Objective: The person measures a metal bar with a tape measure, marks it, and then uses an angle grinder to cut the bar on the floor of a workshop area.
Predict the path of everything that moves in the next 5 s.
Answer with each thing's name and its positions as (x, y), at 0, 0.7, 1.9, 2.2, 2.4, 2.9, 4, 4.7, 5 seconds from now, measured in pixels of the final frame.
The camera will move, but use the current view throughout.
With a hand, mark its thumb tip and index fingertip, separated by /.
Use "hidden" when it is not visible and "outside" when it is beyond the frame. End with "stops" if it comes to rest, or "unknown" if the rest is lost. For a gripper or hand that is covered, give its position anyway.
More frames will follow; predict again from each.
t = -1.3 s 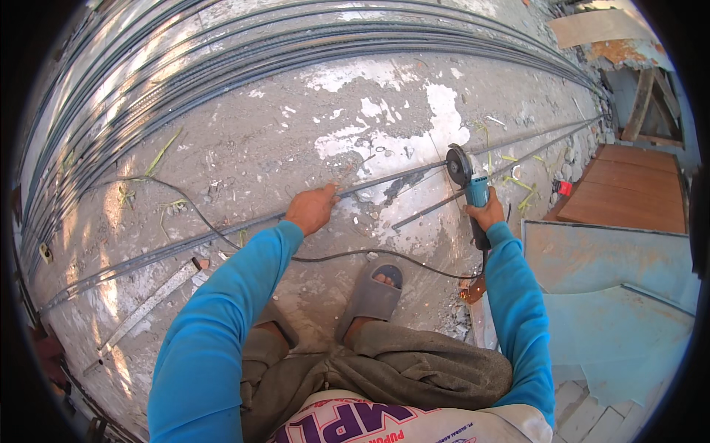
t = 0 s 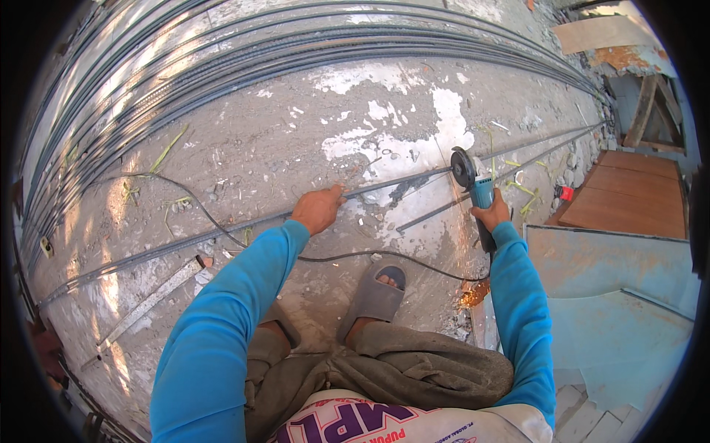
teal angle grinder: (480, 192) (480, 191) (479, 193) (487, 199) (497, 197) (486, 200) (478, 266) (466, 258) (461, 260)
long steel rebar: (302, 210) (302, 210) (302, 210) (303, 208) (247, 224) (165, 262) (200, 213) (151, 245) (125, 255)
left hand: (343, 201)/(337, 195) (343, 202)/(339, 191) (343, 202)/(337, 194) (344, 201)/(338, 195) (345, 200)/(339, 192) (347, 194)/(341, 189) (282, 183)/(279, 180) (206, 226)/(205, 221) (206, 220)/(205, 214)
right hand: (475, 209)/(493, 189) (475, 208)/(495, 187) (475, 211)/(492, 194) (481, 216)/(496, 200) (488, 208)/(505, 190) (479, 211)/(499, 195) (467, 270)/(478, 264) (456, 263)/(470, 258) (454, 265)/(461, 258)

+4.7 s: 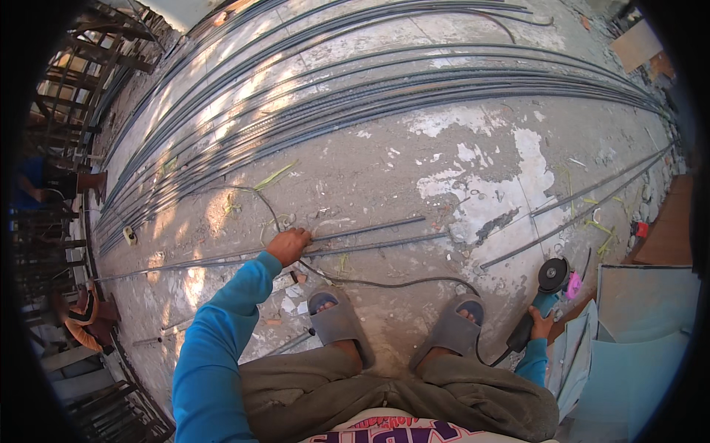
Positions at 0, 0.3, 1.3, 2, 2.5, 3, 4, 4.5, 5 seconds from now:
teal angle grinder: (544, 302) (539, 306) (536, 305) hidden hidden (551, 294) (532, 313) (533, 312) (551, 289)
long steel rebar: (250, 251) (222, 255) (190, 265) (190, 265) hidden hidden hidden hidden hidden
left hand: (305, 245)/(305, 240) (306, 239)/(305, 234) (308, 231)/(302, 212) (333, 226)/(331, 214) (323, 208)/(319, 202) (316, 203)/(312, 196) (308, 179)/(305, 172) (326, 158)/(322, 148) (357, 164)/(357, 151)
right hand: (534, 307)/(547, 303) (532, 308)/(540, 302) (534, 310)/(539, 308) (528, 277)/(546, 277) (529, 278)/(546, 280) (533, 295)/(548, 298) (517, 313)/(542, 315) (518, 314)/(548, 319) (533, 268)/(539, 255)

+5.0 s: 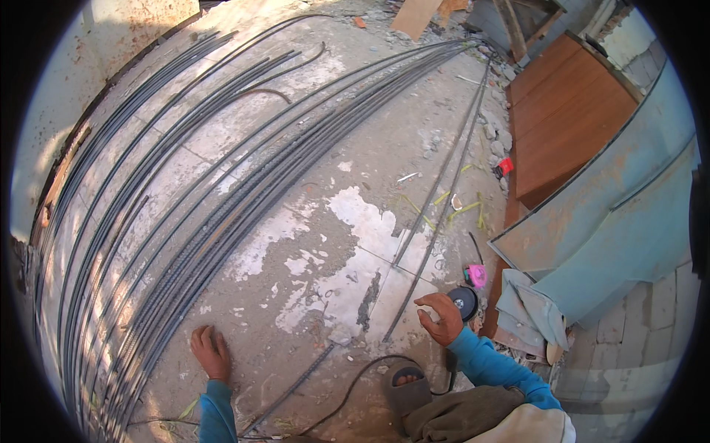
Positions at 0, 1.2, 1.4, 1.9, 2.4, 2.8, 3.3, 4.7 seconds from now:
black power cord: (308, 429) (308, 429) (308, 429) (308, 429) (308, 429) (308, 429) (308, 429) outside
long steel rebar: hidden hidden hidden hidden (150, 260) (138, 290) (145, 297) (164, 355)
short steel rebar offcut: (446, 164) (467, 145) (449, 150) stops
left hand: (219, 338)/(211, 329) (229, 332)/(217, 323) (229, 333)/(218, 324) (233, 332)/(223, 323) (238, 321)/(229, 312) (246, 322)/(235, 313) (242, 319)/(233, 309) outside
right hand: (426, 314)/(423, 302) (417, 267)/(420, 258) (384, 250)/(397, 249) (427, 234)/(410, 224) (246, 202)/(245, 199) (190, 218)/(188, 210) (196, 226)/(194, 218) (224, 277)/(225, 261)

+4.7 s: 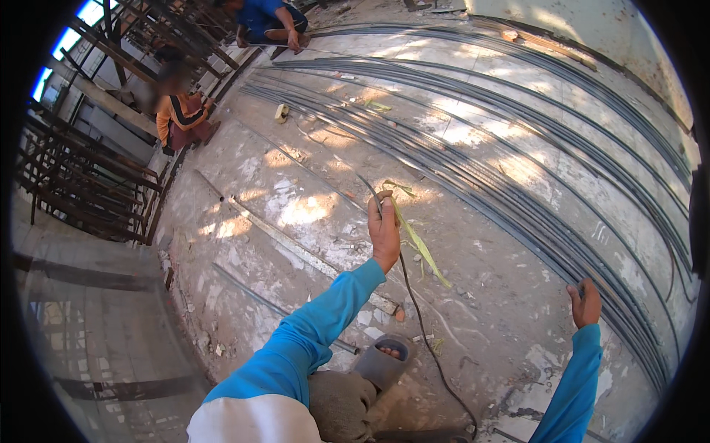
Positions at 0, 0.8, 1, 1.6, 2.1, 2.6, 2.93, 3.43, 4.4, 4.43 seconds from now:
black power cord: (404, 271) (437, 238) (426, 254) (496, 279) (484, 279) (482, 276) (493, 284) (491, 293) (460, 337) (459, 338)
long steel rebar: (338, 192) (338, 192) (338, 192) (338, 192) (348, 227) (355, 229) (364, 226) (368, 225) (470, 283) (469, 284)
long steel rebar: (510, 227) (479, 281) (472, 275) (472, 275) (472, 275) (472, 275) (472, 275) (470, 273) (536, 316) (535, 317)
left hand: (388, 199)/(394, 193) (435, 176)/(437, 173) (429, 181)/(432, 178) (497, 221)/(494, 204) (429, 298)/(436, 288) (479, 319)/(485, 315) (506, 328)/(512, 323) (499, 317)/(507, 313) (508, 311)/(520, 303) (508, 312)/(520, 304)
right hand: (575, 288)/(586, 287) (549, 340)/(553, 335) (602, 346)/(605, 341) (486, 359)/(500, 351) (498, 375)/(497, 371) (477, 372)/(477, 369) (495, 368)/(495, 367) (487, 379)/(488, 378) (469, 393)/(472, 392) (466, 396)/(469, 395)

